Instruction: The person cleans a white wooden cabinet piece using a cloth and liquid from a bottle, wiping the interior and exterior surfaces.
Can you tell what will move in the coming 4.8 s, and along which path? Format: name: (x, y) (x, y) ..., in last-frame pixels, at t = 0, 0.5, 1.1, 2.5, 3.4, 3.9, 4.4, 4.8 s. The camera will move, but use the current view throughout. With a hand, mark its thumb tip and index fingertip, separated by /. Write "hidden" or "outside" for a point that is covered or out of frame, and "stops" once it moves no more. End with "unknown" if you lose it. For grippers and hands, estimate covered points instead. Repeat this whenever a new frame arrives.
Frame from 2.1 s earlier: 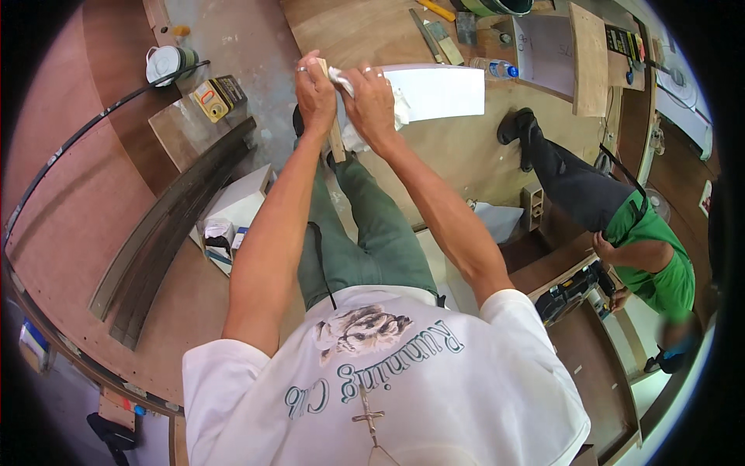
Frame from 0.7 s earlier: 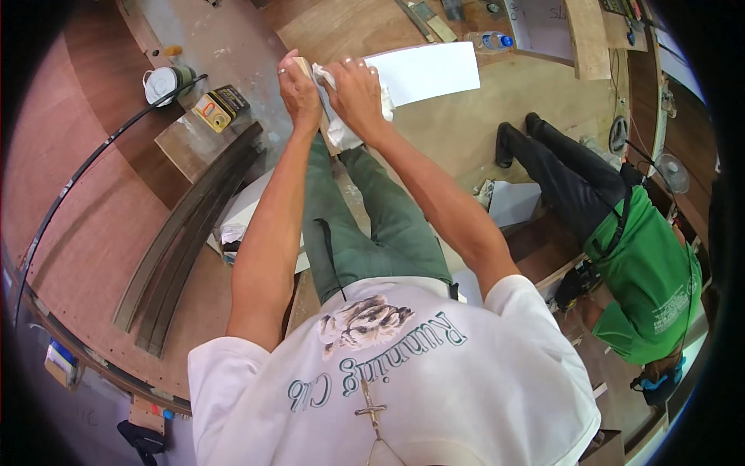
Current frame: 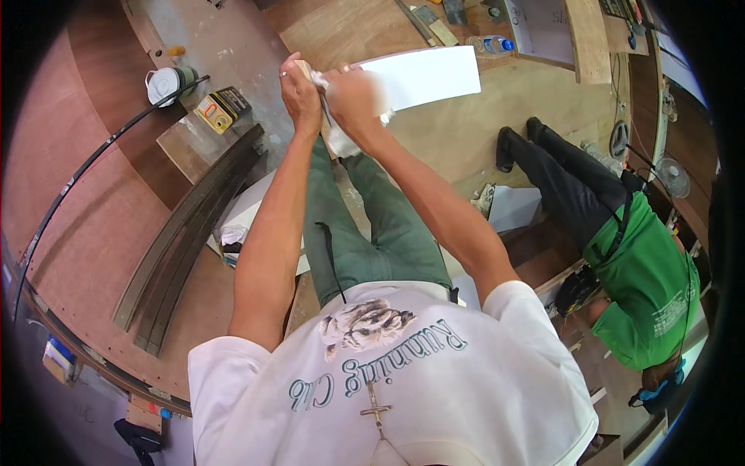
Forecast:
white cloth: (346, 122) (351, 117) (360, 110) (347, 133) (343, 158) (340, 142) (335, 123) (342, 123)
right hand: (326, 93)/(329, 84) (328, 83)/(333, 74) (330, 82)/(334, 74) (332, 111)/(331, 102) (331, 120)/(338, 113) (326, 103)/(333, 94) (324, 81)/(336, 73) (339, 78)/(348, 68)

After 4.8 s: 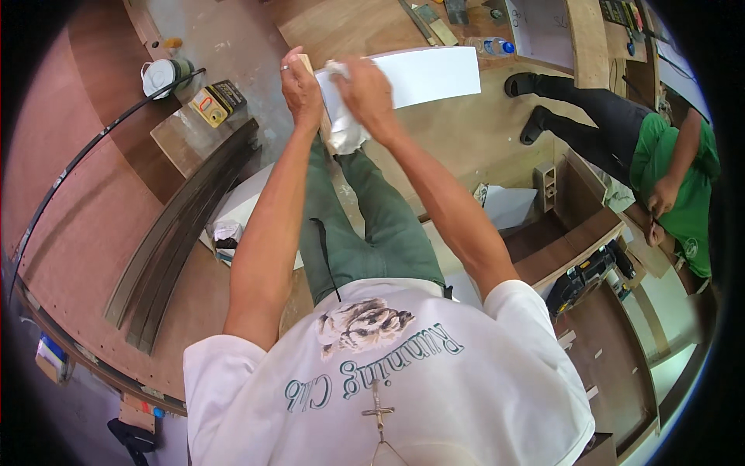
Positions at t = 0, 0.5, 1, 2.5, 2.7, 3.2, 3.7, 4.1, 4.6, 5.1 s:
white cloth: (346, 116) (367, 136) (398, 132) (342, 124) (352, 149) (374, 139) (375, 144) (369, 151) (365, 152) (360, 153)
white wooden cabinet drawer: (398, 79) (397, 81) (394, 81) (401, 79) (398, 77) (393, 76) (388, 73) stops
right hand: (345, 71)/(355, 61) (366, 104)/(373, 96) (384, 104)/(391, 98) (332, 90)/(338, 81) (341, 111)/(348, 104) (360, 114)/(368, 107) (362, 117)/(371, 112) (364, 119)/(372, 115) (358, 125)/(366, 121) (361, 126)/(370, 123)

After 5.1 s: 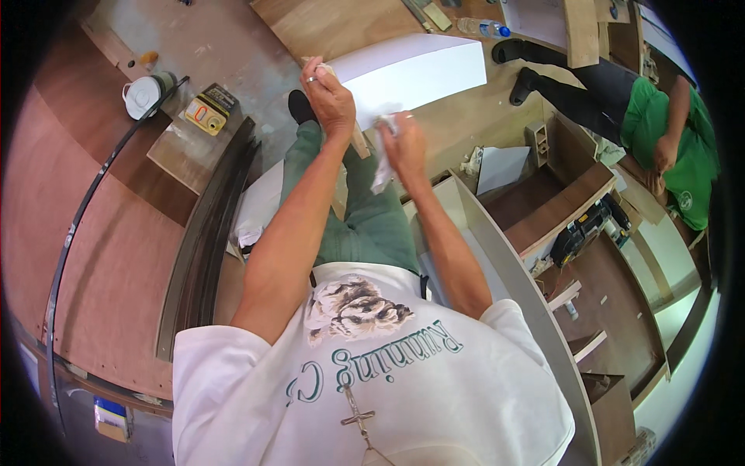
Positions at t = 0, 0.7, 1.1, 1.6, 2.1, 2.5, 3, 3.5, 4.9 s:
white cloth: (383, 151) (418, 103) (362, 120) (375, 115) (394, 97) (403, 94) (376, 147) (395, 133) (434, 144)
right hand: (380, 126)/(388, 122) (419, 79)/(428, 76) (350, 93)/(355, 82) (362, 78)/(371, 71) (389, 67)/(399, 63) (402, 64)/(411, 62) (380, 116)/(390, 112) (387, 117)/(396, 112) (435, 111)/(429, 107)

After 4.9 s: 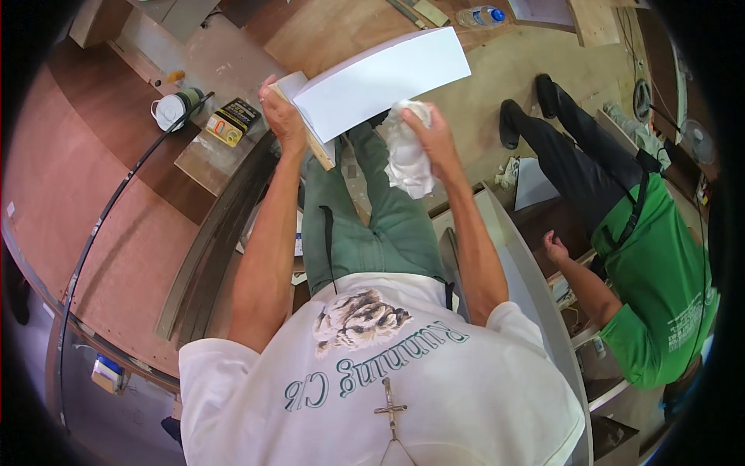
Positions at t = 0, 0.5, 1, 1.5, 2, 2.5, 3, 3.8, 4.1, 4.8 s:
white cloth: (409, 151) (409, 141) (409, 104) (480, 87) (487, 90) (484, 82) (475, 35) outside (390, 3) (382, 9)
clear plastic bottle with blue cap: (481, 16) (481, 16) (481, 16) (481, 16) (481, 16) (476, 18) outside outside outside outside
left hand: (265, 88)/(275, 77) (295, 100)/(278, 83) (399, 75)/(405, 74) outside (451, 23)/(460, 0) (467, 29)/(470, 13) (414, 4)/outside outside outside outside
right hand: (404, 114)/(402, 111) (424, 106)/(411, 95) (437, 94)/(439, 80) (500, 84)/(490, 76) (501, 89)/(493, 83) (495, 73)/(487, 70) (491, 22)/(480, 14) outside outside outside

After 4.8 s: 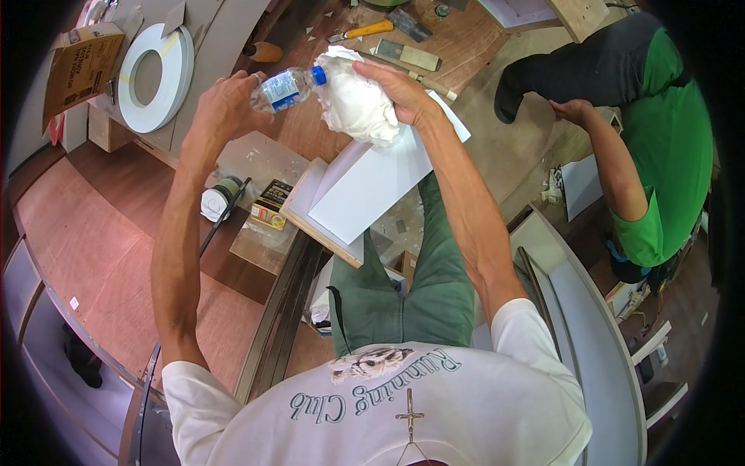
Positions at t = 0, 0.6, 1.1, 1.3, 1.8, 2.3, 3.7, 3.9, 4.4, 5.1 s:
white cloth: (356, 98) (361, 113) (401, 191) (412, 179) (369, 193) (359, 225) (344, 220) (345, 216) (337, 204) (334, 214)
clear plastic bottle with blue cap: (283, 90) (303, 87) (320, 78) (318, 80) (314, 96) stops
white wooden cabinet drawer: (370, 181) (370, 181) (370, 181) (370, 181) (370, 181) (370, 181) (390, 162) (390, 162) (390, 156) (390, 155)
left hand: (265, 117)/(257, 77) (297, 113)/(286, 81) (331, 92)/(320, 69) (332, 89)/(322, 68) (325, 95)/(316, 77) (291, 118)/(282, 107) (285, 173)/(285, 168) (281, 170)/(280, 165) stops
right hand: (353, 65)/(338, 63) (364, 86)/(352, 83) (386, 208)/(382, 190) (399, 197)/(398, 182) (357, 214)/(345, 203) (353, 241)/(342, 230) (337, 228)/(332, 215) (339, 227)/(335, 216) (329, 204)/(324, 194) (343, 222)/(332, 216)

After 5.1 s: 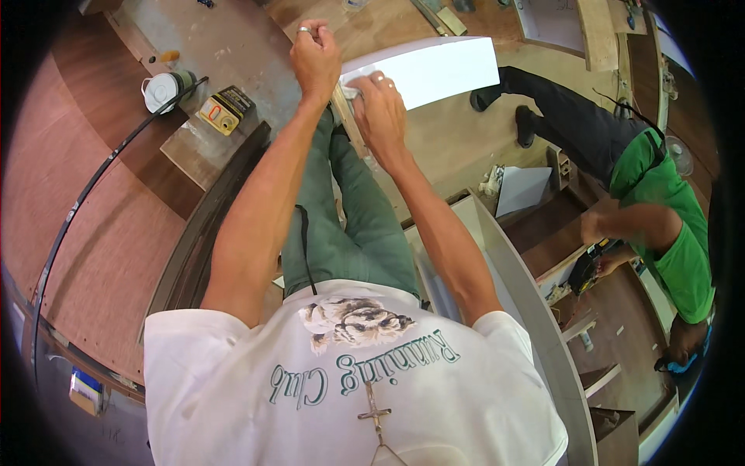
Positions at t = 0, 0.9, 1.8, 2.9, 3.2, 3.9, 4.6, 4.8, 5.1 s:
white cloth: (359, 93) (382, 123) (389, 139) (376, 127) (441, 98) (395, 114) (378, 107) (375, 108) (462, 78)
white wooden cabinet drawer: (413, 73) (410, 77) (408, 77) (410, 79) (407, 77) (411, 74) (412, 73) (411, 71) (397, 77)
right hand: (364, 105)/(355, 94) (391, 126)/(388, 114) (389, 125)/(389, 117) (372, 129)/(368, 116) (438, 98)/(438, 87) (360, 104)/(353, 90) (358, 109)/(349, 100) (361, 84)/(357, 75) (476, 53)/(482, 47)

